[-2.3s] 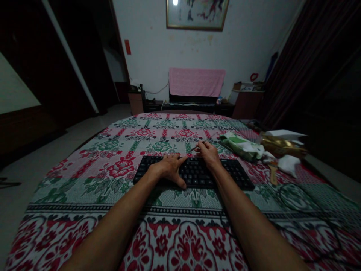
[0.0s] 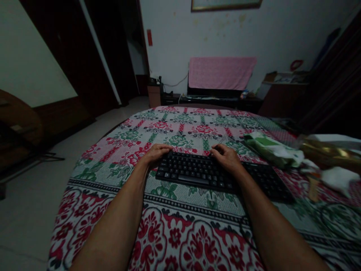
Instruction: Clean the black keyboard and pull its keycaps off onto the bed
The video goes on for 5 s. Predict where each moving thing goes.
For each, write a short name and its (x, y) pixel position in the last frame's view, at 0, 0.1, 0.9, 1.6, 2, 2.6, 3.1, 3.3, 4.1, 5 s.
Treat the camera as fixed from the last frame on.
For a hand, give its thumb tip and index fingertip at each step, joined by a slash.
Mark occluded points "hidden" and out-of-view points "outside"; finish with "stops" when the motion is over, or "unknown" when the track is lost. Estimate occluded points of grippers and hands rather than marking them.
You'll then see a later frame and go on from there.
black keyboard: (221, 175) (221, 175) (223, 176) (226, 176) (227, 177) (229, 177) (229, 177) (227, 176) (230, 178) (230, 178)
small dark prying tool: (213, 151) (214, 150) (213, 151) (213, 150) (182, 145) (176, 145) (176, 146) (177, 146) (172, 146) (174, 143)
right hand: (212, 150)/(211, 148) (212, 150)/(211, 148) (212, 151)/(211, 150) (213, 148)/(212, 148) (182, 146)/(181, 144) (177, 145)/(177, 143) (175, 145)/(175, 145) (177, 145)/(176, 144) (171, 147)/(171, 147) (171, 146)/(171, 147)

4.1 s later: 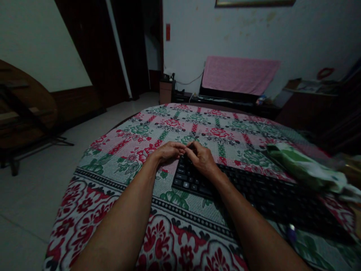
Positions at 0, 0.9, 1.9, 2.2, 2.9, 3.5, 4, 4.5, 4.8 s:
left hand: (184, 156)/(188, 151) (184, 155)/(188, 153) (192, 148)/(196, 147) (191, 147)/(194, 145) (181, 150)/(184, 151) (178, 159)/(182, 158) (177, 162)/(181, 159) (181, 160)/(184, 159) (182, 159)/(184, 159)

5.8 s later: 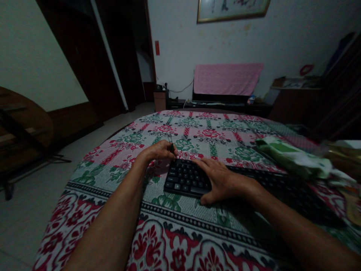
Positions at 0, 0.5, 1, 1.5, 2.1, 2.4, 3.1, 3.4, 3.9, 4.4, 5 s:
black keyboard: (246, 190) (242, 184) stops
left hand: (173, 159)/(176, 155) (174, 155)/(176, 152) (174, 156)/(176, 152) (175, 156)/(176, 152) (175, 154)/(176, 151) (175, 154)/(176, 151) (176, 154)/(176, 151) (176, 154)/(176, 151) (176, 155)/(176, 151) (177, 154)/(176, 151) (177, 152)/(177, 149)
right hand: (205, 205)/(193, 161) (204, 196)/(194, 159) (188, 171)/(190, 152) (191, 190)/(189, 157) stops

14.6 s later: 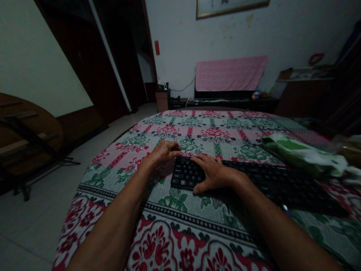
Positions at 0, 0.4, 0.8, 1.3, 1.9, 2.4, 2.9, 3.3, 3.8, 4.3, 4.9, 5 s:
small dark prying tool: (175, 148) (178, 149) (176, 147) (174, 145) (176, 141) (180, 134) (173, 139) (173, 138) (174, 139) (180, 140) stops
black keycap: hidden hidden hidden (177, 155) (181, 149) (181, 149) (181, 149) (182, 147) (188, 144) (199, 146) stops
left hand: (181, 154)/(180, 152) (182, 154)/(182, 152) (181, 153)/(180, 151) (181, 150)/(179, 149) (182, 146)/(180, 144) (185, 137)/(183, 135) (177, 139)/(176, 139) (177, 139)/(177, 140) (179, 140)/(178, 139) (187, 141)/(184, 141) stops

